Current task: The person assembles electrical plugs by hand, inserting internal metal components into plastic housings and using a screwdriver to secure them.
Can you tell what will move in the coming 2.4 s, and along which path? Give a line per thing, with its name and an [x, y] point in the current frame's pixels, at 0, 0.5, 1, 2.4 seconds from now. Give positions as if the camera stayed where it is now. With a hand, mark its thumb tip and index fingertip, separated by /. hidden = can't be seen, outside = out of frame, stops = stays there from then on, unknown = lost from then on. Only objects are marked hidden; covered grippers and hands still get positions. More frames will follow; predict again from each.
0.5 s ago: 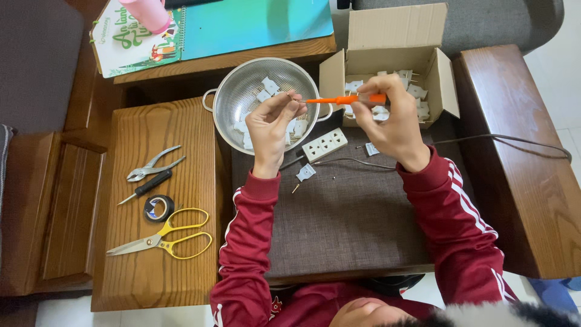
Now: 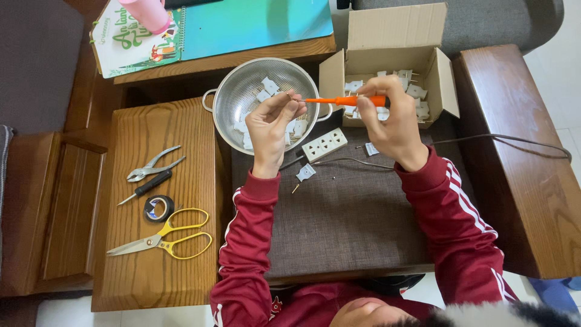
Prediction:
left hand: [295, 102]/[291, 90] [295, 102]/[291, 90] [285, 98]/[275, 77] [278, 96]/[270, 78]

